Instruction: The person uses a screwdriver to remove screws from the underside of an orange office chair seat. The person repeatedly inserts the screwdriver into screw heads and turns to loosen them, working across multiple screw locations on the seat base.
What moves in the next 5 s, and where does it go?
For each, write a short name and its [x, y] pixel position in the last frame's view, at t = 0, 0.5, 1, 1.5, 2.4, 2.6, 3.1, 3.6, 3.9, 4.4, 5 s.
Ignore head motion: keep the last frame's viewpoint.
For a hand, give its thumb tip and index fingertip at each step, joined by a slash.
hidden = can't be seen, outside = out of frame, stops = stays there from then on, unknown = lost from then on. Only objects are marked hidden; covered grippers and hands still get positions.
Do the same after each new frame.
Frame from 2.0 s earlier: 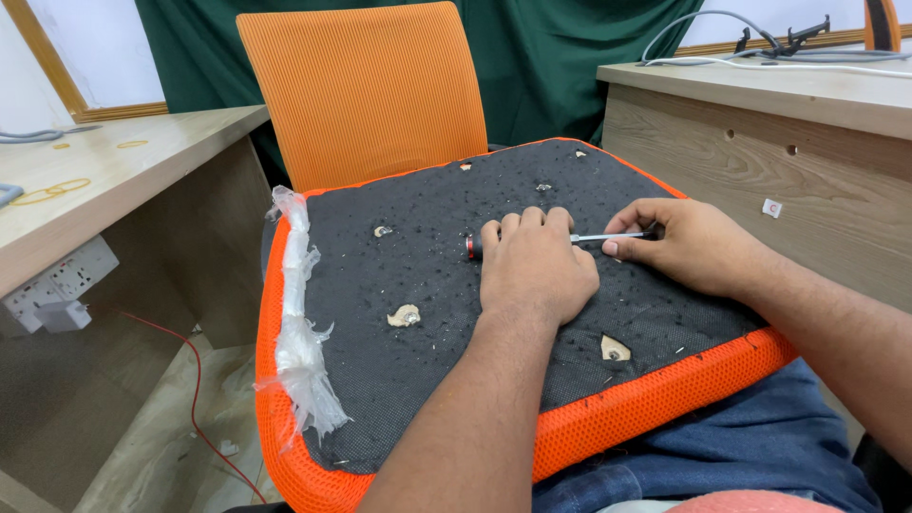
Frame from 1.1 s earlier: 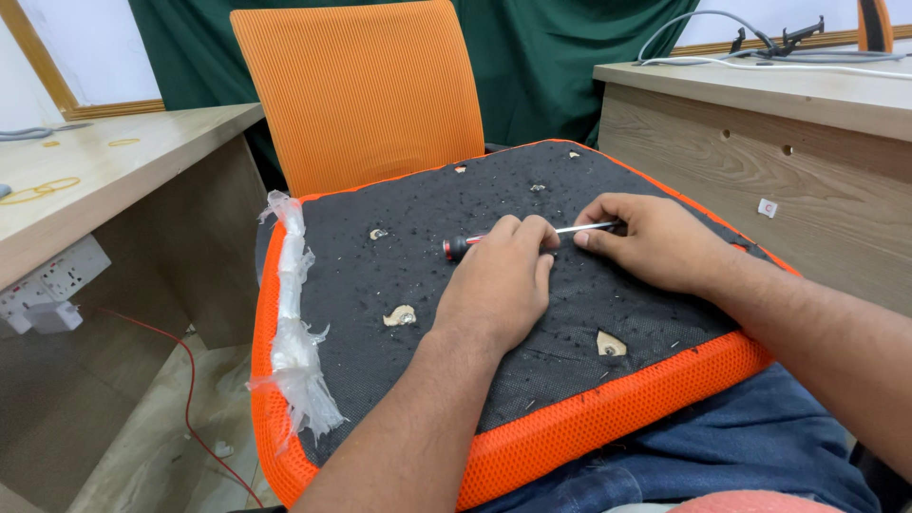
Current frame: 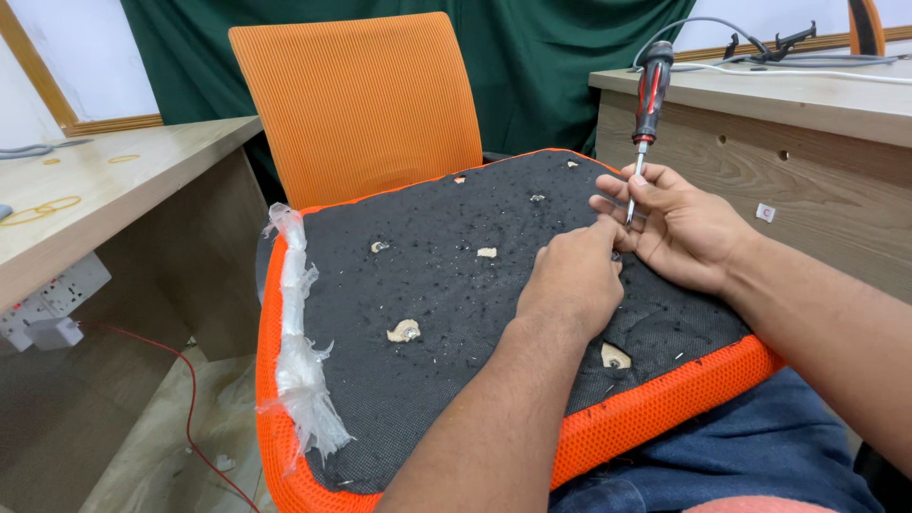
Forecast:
red and black screwdriver: [644, 133] [673, 129] [673, 127] [678, 128] [691, 125] [691, 125] [693, 119] [689, 110] [657, 118] [647, 120] [631, 122]
left hand: [621, 264]/[618, 250] [620, 252]/[612, 232] [606, 242]/[604, 238] [592, 238]/[588, 231] [625, 268]/[629, 238] [623, 264]/[619, 244] [623, 255]/[615, 236] [634, 247]/[610, 240] [629, 239]/[611, 243] [624, 240]/[609, 236] [630, 235]/[607, 237]
right hand: [635, 177]/[628, 172] [634, 179]/[628, 165] [632, 178]/[628, 164] [639, 174]/[636, 165] [651, 168]/[647, 164] [652, 168]/[648, 163] [650, 168]/[645, 161] [643, 175]/[637, 164] [623, 190]/[618, 177] [619, 193]/[606, 176] [623, 196]/[609, 190]

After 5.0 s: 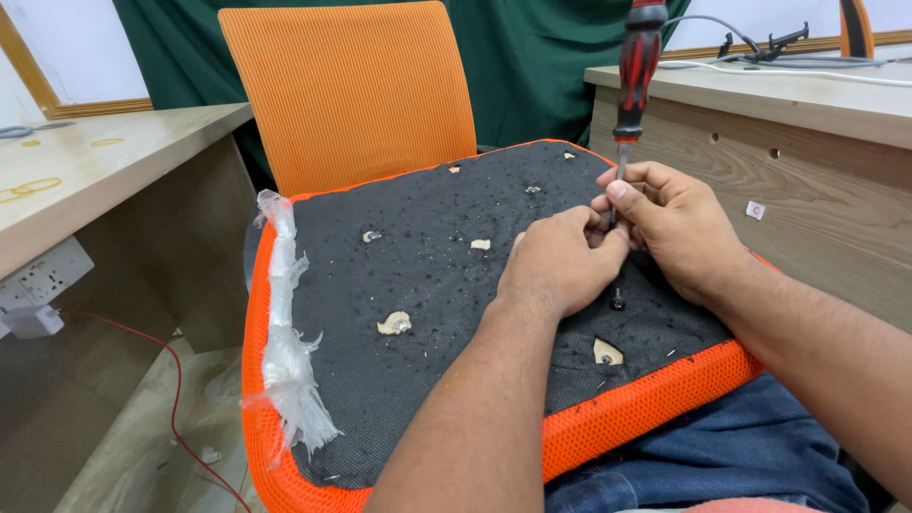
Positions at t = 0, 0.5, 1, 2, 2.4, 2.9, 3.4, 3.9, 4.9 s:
red and black screwdriver: [628, 117] [629, 123] [619, 121] [633, 124] [631, 120] [636, 123] [644, 126] [636, 128] [621, 126]
black screw: [611, 228] [609, 243] stops
left hand: [626, 230]/[602, 233] [632, 284]/[596, 227] [589, 272]/[595, 241] [589, 270]/[596, 253] stops

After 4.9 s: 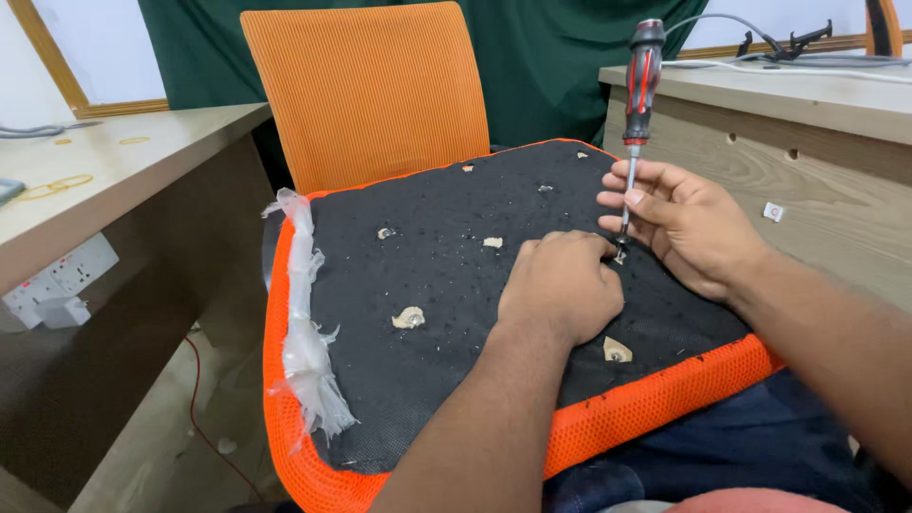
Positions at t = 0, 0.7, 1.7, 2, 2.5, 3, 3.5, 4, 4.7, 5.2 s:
red and black screwdriver: [637, 128] [648, 133] [660, 137] [648, 139] [656, 127] [670, 128] [680, 129] [670, 129] stops
left hand: [603, 270]/[610, 258] [599, 273]/[606, 260] [599, 272]/[607, 261] [599, 273]/[606, 261] [602, 274]/[604, 233] [606, 274]/[610, 233] [605, 275]/[606, 242] [607, 273]/[605, 246] stops
right hand: [630, 193]/[615, 174] [629, 196]/[624, 181] [635, 189]/[618, 179] [626, 195]/[623, 191] [651, 171]/[632, 170] [647, 175]/[627, 175] [651, 176]/[634, 175] [644, 178]/[631, 179] [636, 185]/[633, 176] [635, 182]/[633, 174]

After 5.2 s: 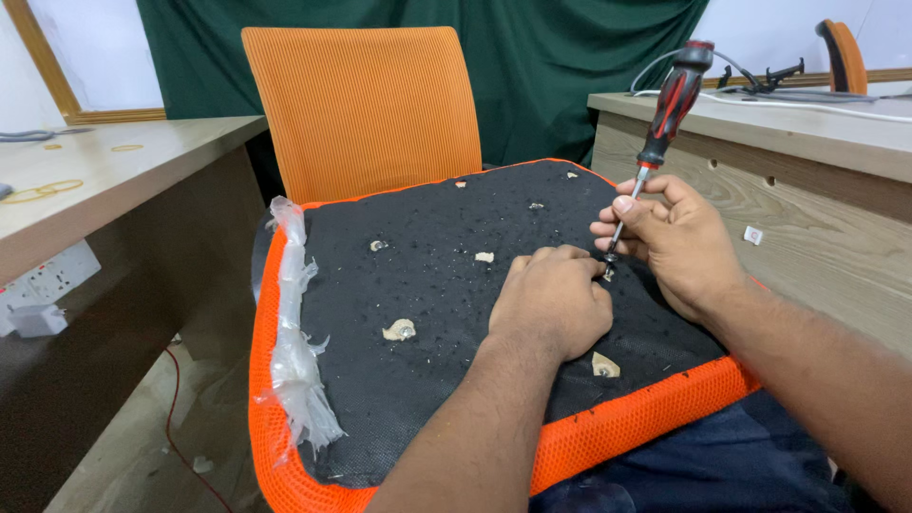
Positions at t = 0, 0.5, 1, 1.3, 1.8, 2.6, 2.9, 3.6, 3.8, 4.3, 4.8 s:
red and black screwdriver: [654, 148] [662, 148] [654, 151] [648, 148] [640, 151] [658, 151] [652, 155] [638, 151] [643, 146] [655, 159] [677, 153]
left hand: [593, 288]/[597, 270] [598, 288]/[607, 273] [594, 289]/[592, 262] [596, 286]/[597, 262] [594, 292]/[597, 247] [602, 287]/[601, 258] [595, 287]/[599, 270] [589, 288]/[597, 273] [589, 286]/[598, 272] [587, 285]/[596, 271] [587, 290]/[599, 243]
right hand: [624, 202]/[622, 194] [628, 200]/[630, 192] [623, 203]/[627, 197] [619, 203]/[624, 202] [627, 199]/[610, 201] [623, 211]/[628, 205] [632, 202]/[616, 199] [621, 204]/[601, 191] [625, 198]/[611, 192] [608, 214]/[611, 208] [628, 200]/[627, 190]

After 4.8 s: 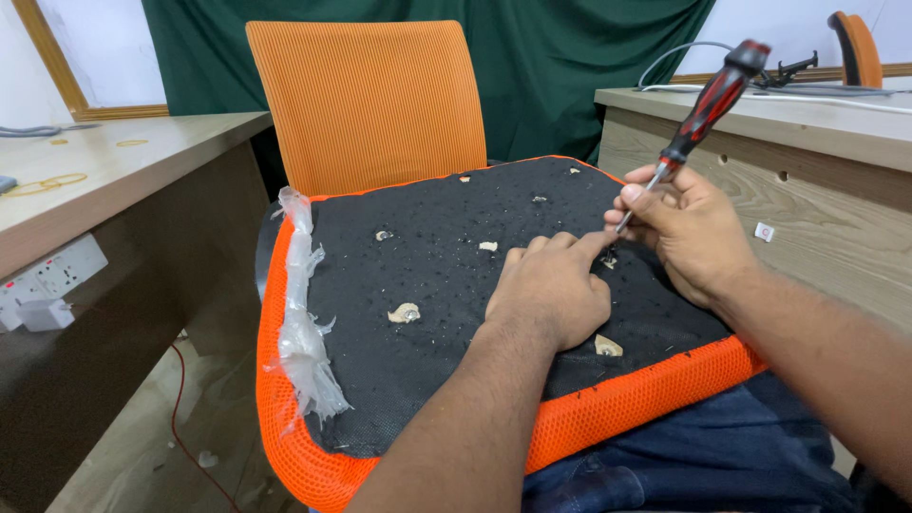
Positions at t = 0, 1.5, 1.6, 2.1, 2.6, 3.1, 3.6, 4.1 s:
red and black screwdriver: [681, 145] [669, 145] [662, 143] [640, 139] [631, 141] [648, 142] [641, 143] [656, 140]
left hand: [590, 280]/[603, 235] [595, 281]/[605, 242] [595, 281]/[604, 241] [596, 281]/[603, 260] stops
right hand: [632, 192]/[631, 182] [632, 181]/[630, 175] [627, 185]/[625, 178] [618, 199]/[618, 187] [621, 201]/[612, 195] [625, 197]/[607, 185] [631, 189]/[608, 192] [636, 190]/[622, 188]

